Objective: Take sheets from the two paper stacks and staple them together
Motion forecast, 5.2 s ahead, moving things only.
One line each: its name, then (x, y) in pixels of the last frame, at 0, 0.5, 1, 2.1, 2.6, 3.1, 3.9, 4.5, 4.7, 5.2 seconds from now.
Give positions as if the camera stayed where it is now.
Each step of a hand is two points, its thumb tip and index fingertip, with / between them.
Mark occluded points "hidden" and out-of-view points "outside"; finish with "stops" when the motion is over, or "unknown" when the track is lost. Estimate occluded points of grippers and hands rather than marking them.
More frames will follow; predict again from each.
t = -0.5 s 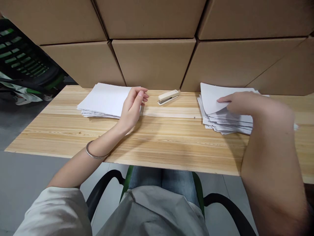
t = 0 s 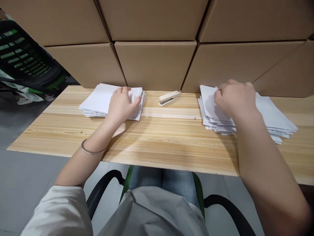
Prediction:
white sheet with printed table: (105, 99) (109, 99) (119, 95) (169, 130) (172, 127) (168, 137) (176, 93) (175, 96) stops
white paper sheet: hidden hidden hidden (108, 100) (116, 98) (159, 125) (173, 91) (175, 96) stops
left hand: (139, 97)/(134, 91) (139, 102)/(132, 103) (131, 87)/(131, 93) (139, 102)/(132, 99) (132, 94)/(127, 100) (176, 124)/(178, 129) (146, 93)/(142, 84) (153, 99)/(148, 91) (156, 100)/(153, 91) (153, 98)/(153, 90)
right hand: (219, 93)/(218, 98) (172, 114)/(172, 117) (171, 111)/(167, 113) (174, 119)/(173, 118) (178, 113)/(180, 116) (171, 110)/(175, 117) (191, 98)/(191, 92) (190, 100)/(188, 92) (188, 103)/(185, 92) (189, 94)/(187, 88)

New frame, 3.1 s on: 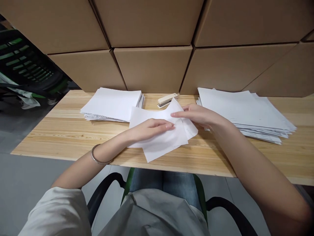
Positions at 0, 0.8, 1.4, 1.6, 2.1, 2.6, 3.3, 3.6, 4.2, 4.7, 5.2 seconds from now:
white sheet with printed table: (167, 139) (172, 96) (172, 99) (172, 100) (173, 100) (176, 129) (175, 136) (175, 135) (172, 136) (171, 136) (171, 139)
white paper sheet: (158, 127) (169, 94) (172, 99) (172, 100) (173, 100) (176, 129) (175, 136) (175, 135) (172, 136) (171, 136) (171, 138)
left hand: (174, 126)/(176, 131) (144, 97)/(140, 88) (151, 102)/(146, 94) (154, 103)/(151, 95) (151, 102)/(152, 94) (156, 108)/(156, 112) (151, 114)/(153, 111) (151, 112)/(154, 112) (152, 110)/(154, 110) (152, 111)/(155, 109) (150, 118)/(156, 115)
right hand: (169, 112)/(173, 119) (189, 100)/(189, 94) (188, 102)/(185, 94) (186, 105)/(182, 95) (186, 97)/(185, 90) (190, 97)/(183, 102) (176, 121)/(182, 125) (180, 118)/(181, 121) (168, 115)/(160, 102) (165, 115)/(159, 102) (172, 113)/(161, 100)

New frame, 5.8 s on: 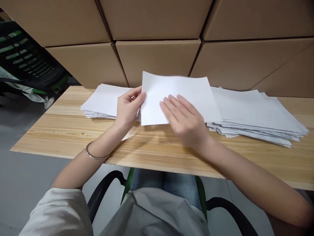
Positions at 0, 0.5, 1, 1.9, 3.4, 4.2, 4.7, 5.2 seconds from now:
white sheet with printed table: (179, 100) (224, 83) (234, 100) hidden (257, 109) stops
white paper sheet: (179, 100) (224, 83) (234, 100) hidden (257, 109) stops
pair of white paper sheets: hidden hidden hidden (109, 101) (109, 99) (165, 132) (172, 131) (175, 127)
left hand: (145, 94)/(147, 88) (148, 98)/(150, 87) (151, 100)/(154, 91) (148, 98)/(150, 93) (138, 103)/(133, 107) (149, 97)/(146, 100) (145, 105)/(139, 100) (135, 96)/(132, 101)
right hand: (169, 111)/(154, 105) (250, 86)/(226, 78) (233, 106)/(213, 104) unknown

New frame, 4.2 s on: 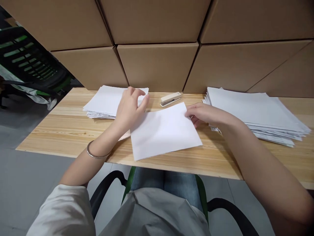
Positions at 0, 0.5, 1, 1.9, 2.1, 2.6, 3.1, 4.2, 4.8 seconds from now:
pair of white paper sheets: (164, 131) (171, 130) (174, 127) (181, 117) (180, 98) (183, 96) (184, 99) (183, 106) (179, 135)
left hand: (149, 97)/(146, 101) (145, 106)/(140, 101) (135, 97)/(133, 102) (161, 109)/(161, 98) (150, 98)/(133, 75) (153, 99)/(150, 96) (156, 104)/(147, 95) (156, 105)/(155, 98) (155, 116)/(158, 112)
right hand: (184, 119)/(185, 119) (191, 120)/(192, 119) unknown

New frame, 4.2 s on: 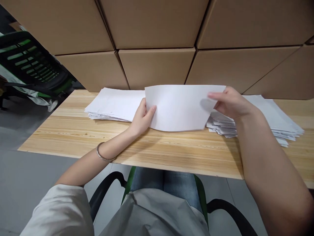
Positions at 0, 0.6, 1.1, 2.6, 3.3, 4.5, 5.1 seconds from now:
pair of white paper sheets: (181, 108) (178, 135) (180, 132) (178, 135) (165, 102) (233, 88) (230, 101)
left hand: (155, 106)/(154, 100) (154, 117)/(158, 113) (156, 114)/(159, 112) (152, 115)/(157, 109) (142, 100)/(150, 94) (145, 99)/(143, 91) (146, 101)/(146, 93)
right hand: (204, 93)/(199, 95) (179, 118)/(174, 117) (184, 118)/(180, 118) (167, 113)/(162, 97) (156, 124)/(147, 110) (255, 83)/(234, 84) (239, 109)/(220, 100)

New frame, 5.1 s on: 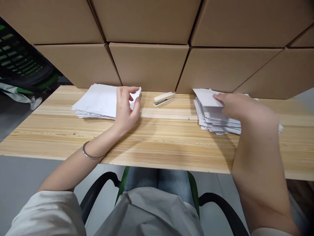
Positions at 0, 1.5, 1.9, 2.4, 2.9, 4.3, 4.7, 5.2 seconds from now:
pair of white paper sheets: (221, 100) hidden (234, 108) stops
left hand: (139, 99)/(139, 91) (136, 104)/(130, 102) (132, 102)/(130, 103) (134, 105)/(129, 105) (136, 106)/(130, 104) (135, 101)/(130, 102) (136, 101)/(130, 106) (139, 106)/(131, 107)

